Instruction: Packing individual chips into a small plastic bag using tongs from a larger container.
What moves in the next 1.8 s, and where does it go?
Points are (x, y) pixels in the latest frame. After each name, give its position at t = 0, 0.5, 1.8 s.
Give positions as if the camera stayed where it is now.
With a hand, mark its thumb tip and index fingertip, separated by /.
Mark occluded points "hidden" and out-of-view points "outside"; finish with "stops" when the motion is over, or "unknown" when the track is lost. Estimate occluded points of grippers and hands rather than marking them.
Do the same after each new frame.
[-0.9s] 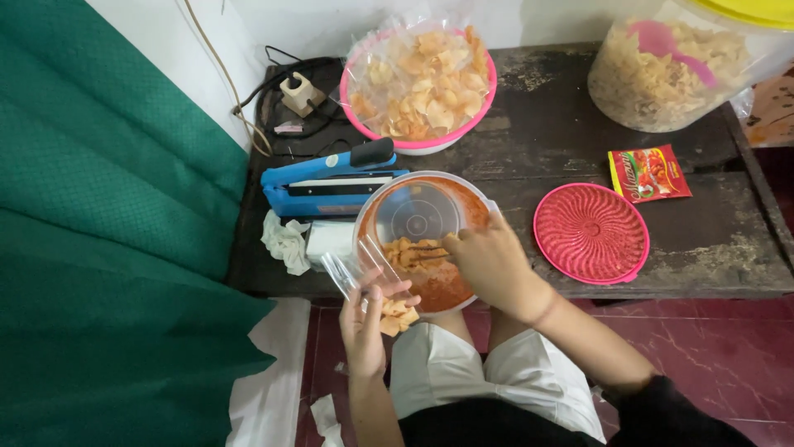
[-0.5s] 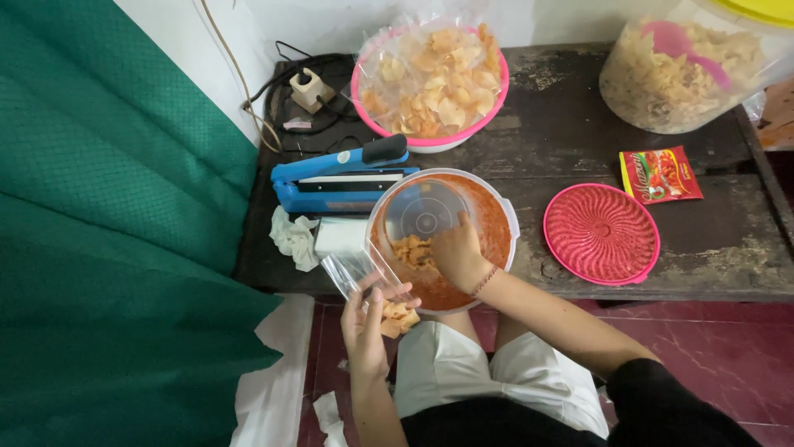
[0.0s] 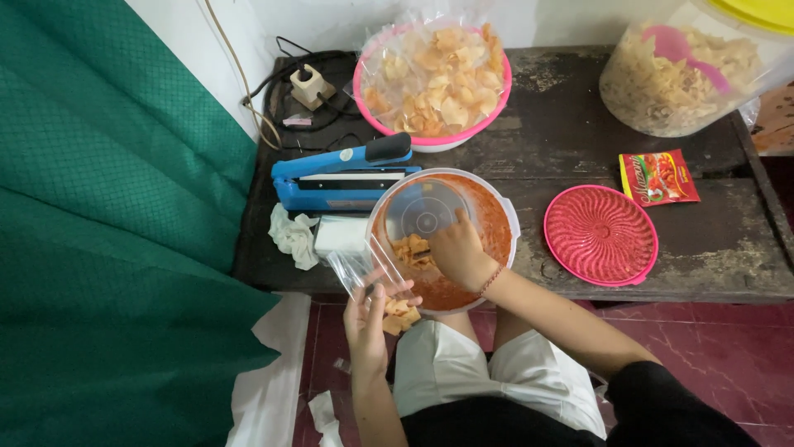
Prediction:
small clear plastic bag of chips: (381, 288) (386, 288) (412, 288)
metal tongs with black handles: (429, 253) (433, 253) (517, 235)
left hand: (380, 288)/(388, 270) (386, 289)/(393, 271) (454, 314)/(433, 274)
right hand: (441, 245)/(450, 262) (443, 267)/(453, 269) (534, 251)/(509, 235)

